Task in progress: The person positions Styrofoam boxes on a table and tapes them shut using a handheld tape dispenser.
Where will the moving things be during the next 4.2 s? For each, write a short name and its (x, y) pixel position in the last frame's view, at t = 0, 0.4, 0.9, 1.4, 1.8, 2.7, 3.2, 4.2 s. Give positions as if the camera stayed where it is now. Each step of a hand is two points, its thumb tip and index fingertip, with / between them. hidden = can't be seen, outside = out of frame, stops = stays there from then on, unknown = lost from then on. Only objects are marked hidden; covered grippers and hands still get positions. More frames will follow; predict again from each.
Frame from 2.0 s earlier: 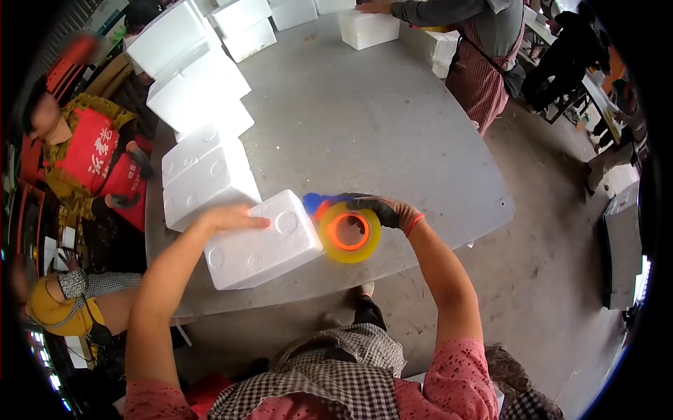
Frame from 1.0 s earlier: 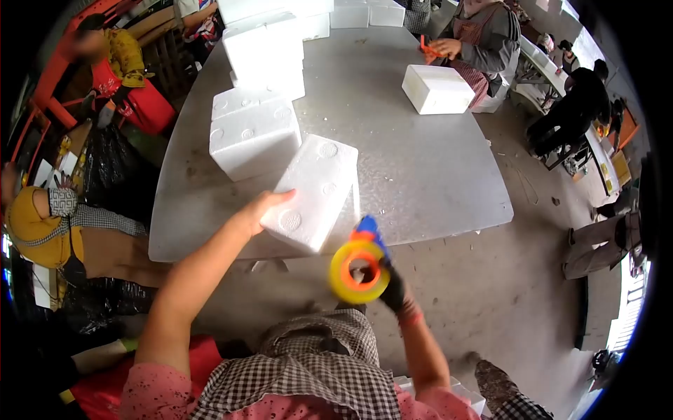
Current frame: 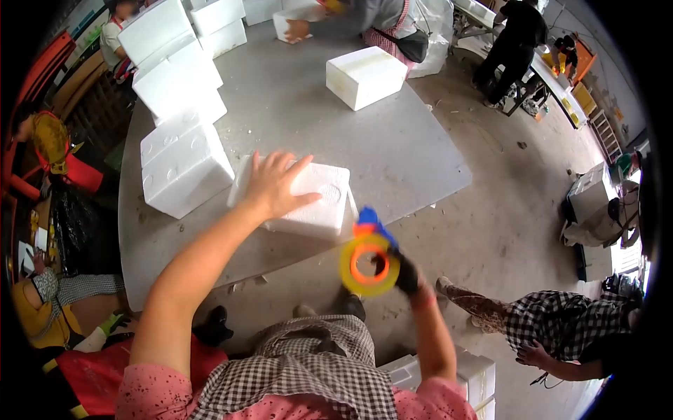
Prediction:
blue and orange tape dispenser with yellow tape roll: (369, 257) (331, 232) (296, 307) (321, 274) (320, 276) (327, 172) (360, 169) (295, 166)
white Styrofoam box: (294, 197) (288, 198) (287, 194) (289, 193) (283, 190) (241, 208) (241, 208) (222, 173)
left hand: (317, 198)/(309, 156) (283, 225)/(274, 174) (277, 241)/(285, 193) (275, 244)/(283, 196) (288, 234)/(285, 183) (251, 155)/(286, 158) (193, 209)/(198, 219) (228, 177)/(216, 157)
right hand: (384, 252)/(373, 246) (354, 229)/(340, 228) (320, 305)/(316, 289) (314, 260)/(299, 250) (333, 288)/(308, 255) (360, 198)/(340, 138) (381, 183)/(367, 154) (297, 171)/(288, 164)

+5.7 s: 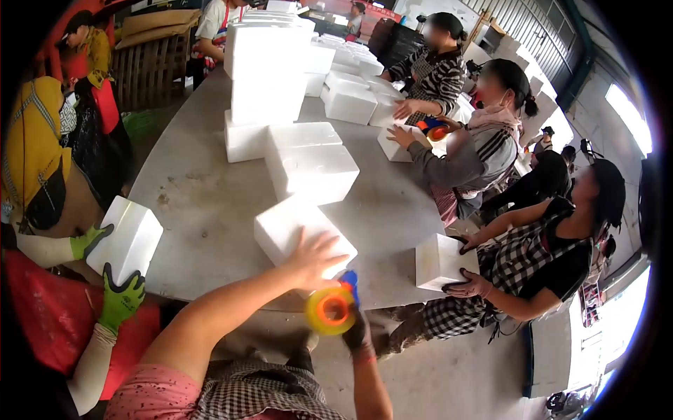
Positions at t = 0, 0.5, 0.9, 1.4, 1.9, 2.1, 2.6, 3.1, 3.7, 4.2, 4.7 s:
blue and orange tape dispenser with yellow tape roll: (333, 304) (271, 321) (362, 256) (379, 230) (421, 153) (378, 144) (329, 177) (324, 226) (354, 246) (346, 242) (339, 237)
white Styrofoam box: (305, 239) (304, 240) (300, 242) (349, 247) (402, 212) stops
white Styrofoam box: (317, 175) (317, 175) (317, 175) (317, 175) (317, 175) (316, 177) (271, 211) (230, 226) (232, 228) (228, 234) (252, 238)
left hand: (337, 285)/(347, 255) (336, 280)/(345, 252) (262, 252)/(247, 246) (346, 265)/(332, 264) (294, 168)/(269, 164) (293, 162)/(282, 173) (239, 199)/(248, 204) (202, 200)/(182, 174) (258, 219)/(252, 196) (177, 207)/(180, 208) (208, 216)/(213, 220)
right hand: (355, 305)/(344, 297) (275, 305)/(272, 291) (389, 250)/(360, 242) (397, 230)/(388, 220) (428, 163)/(413, 155) (387, 149)/(372, 143) (339, 177)/(319, 173) (339, 226)/(320, 223) (412, 231)/(404, 219) (383, 210)/(380, 196) (360, 209)/(361, 197)

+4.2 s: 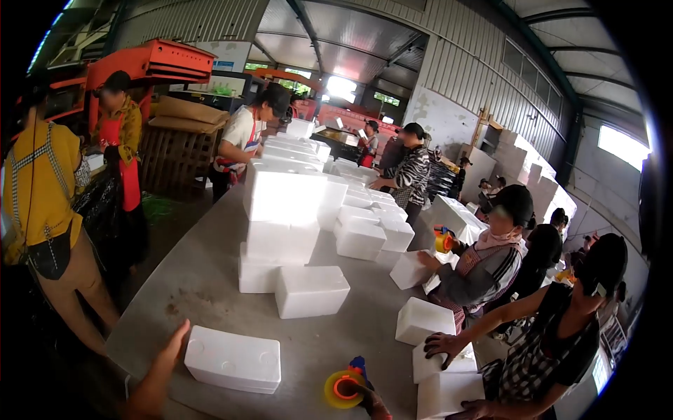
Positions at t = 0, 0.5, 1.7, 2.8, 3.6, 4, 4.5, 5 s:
blue and orange tape dispenser with yellow tape roll: (346, 385) (339, 382) (337, 360) (364, 397) (345, 385) (373, 409) outside (373, 394)
white Styrofoam box: (233, 359) (256, 367) (254, 351) (271, 363) (274, 367) (285, 370) (271, 370) (271, 370)
left hand: (188, 326)/(189, 325) (216, 341)/(220, 343) (304, 381)/(309, 339) (291, 392)/(292, 355) (278, 394)/(293, 362) (295, 393)/(301, 358) (342, 396)/(342, 413) (334, 354)/(353, 378)
right hand: (382, 359)/(381, 346) (360, 360)/(362, 347) (331, 381)/(347, 361) (382, 390)/(377, 381) (349, 373)/(332, 373) (389, 400)/(369, 391) outside/(375, 414) (376, 418)/(391, 387)

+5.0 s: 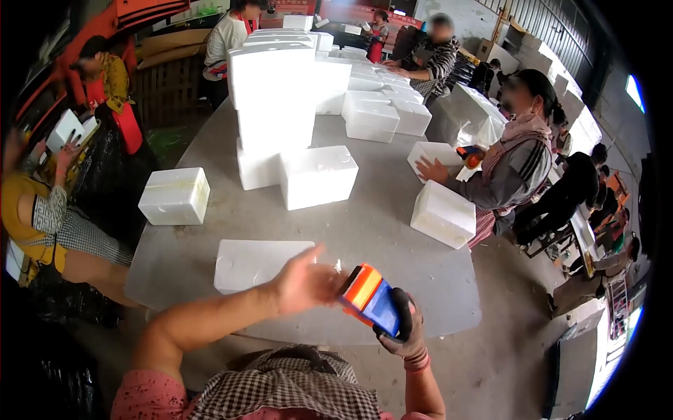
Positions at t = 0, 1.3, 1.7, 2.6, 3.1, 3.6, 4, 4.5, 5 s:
blue and orange tape dispenser with yellow tape roll: (370, 299) (352, 295) (348, 303) (319, 289) (260, 384) (257, 377) (327, 323) (275, 345) (292, 344)
white Styrofoam box: (263, 267) (242, 296) (261, 273) (267, 272) (271, 281) (262, 287) (273, 285) stops
left hand: (323, 245)/(345, 276) (256, 254)/(242, 250) (277, 270)/(276, 241) (257, 276)/(262, 284) (256, 278)/(263, 284) (248, 286)/(264, 290) (292, 287)/(296, 259) (284, 290)/(275, 247) (264, 318)/(267, 274)
right hand: (375, 331)/(392, 291) (360, 281)/(344, 278) (364, 292)/(349, 286) (336, 276)/(325, 276) (280, 391)/(283, 368) (275, 380)/(280, 360) (347, 318)/(336, 311) (295, 352)/(290, 340) (316, 348)/(302, 341)

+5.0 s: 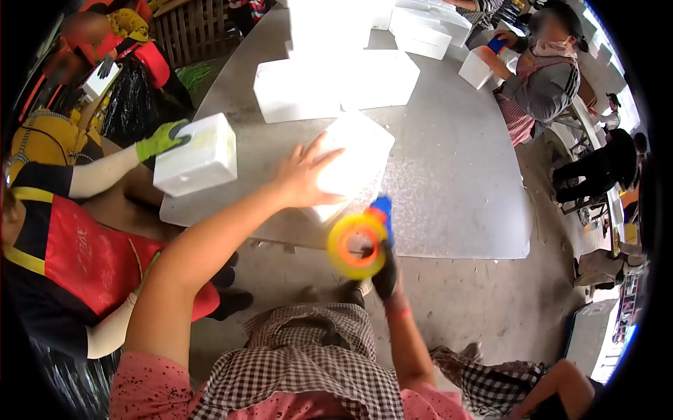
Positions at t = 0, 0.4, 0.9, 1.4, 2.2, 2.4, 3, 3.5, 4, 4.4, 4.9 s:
blue and orange tape dispenser with yellow tape roll: (361, 239) (294, 249) (356, 280) (448, 216) (427, 219) (425, 214) (421, 216) (390, 195) (345, 250) (351, 244) (313, 253)
white Styrofoam box: (347, 166) (344, 165) (339, 164) (350, 169) (350, 185) (352, 181) (358, 166) (346, 158) stops
right hand: (389, 243)/(372, 236) (310, 234)/(308, 218) (369, 278)/(370, 249) (463, 253)/(476, 200) (435, 239)/(438, 208) (430, 226)/(431, 187) (423, 174)/(408, 174) (406, 188)/(394, 184) (366, 250)/(351, 241) (369, 248)/(358, 238) (320, 233)/(311, 220)

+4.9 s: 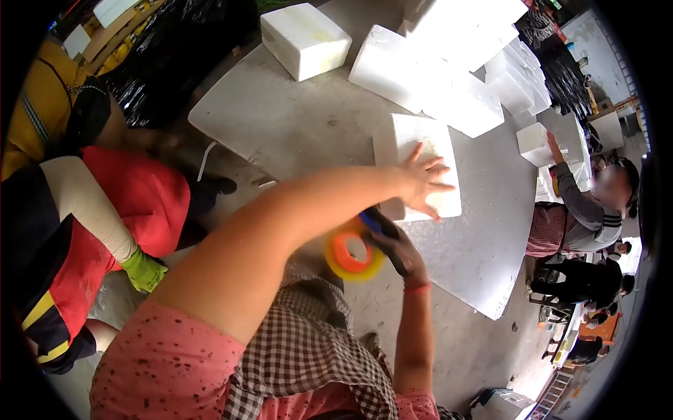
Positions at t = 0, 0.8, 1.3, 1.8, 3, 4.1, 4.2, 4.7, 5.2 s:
blue and orange tape dispenser with yellow tape roll: (355, 249) (492, 195) (553, 215) (479, 119) (446, 245) (453, 286) (459, 288) (504, 275) (505, 231)
white Styrofoam box: (417, 167) (444, 191) (496, 202) (496, 202) (496, 202) (496, 202) (496, 202) (496, 202) hidden
white Styrofoam box: (391, 69) (391, 69) (391, 69) (398, 70) (386, 157) stops
left hand: (434, 217)/(451, 186) (450, 210)/(412, 191) (475, 84)/(468, 55) (386, 37)/(384, 49) (396, 188)/(426, 153) (425, 235)/(460, 204) (462, 249)/(457, 220) (508, 230)/(499, 254) (484, 141)/(472, 139)
right hand: (374, 235)/(366, 214) (500, 208)/(487, 194) (553, 233)/(550, 218) (482, 130)/(468, 114) (464, 247)/(463, 228) (472, 288)/(465, 263) (480, 293)/(474, 267) (488, 308)/(511, 277) (500, 251)/(517, 231)

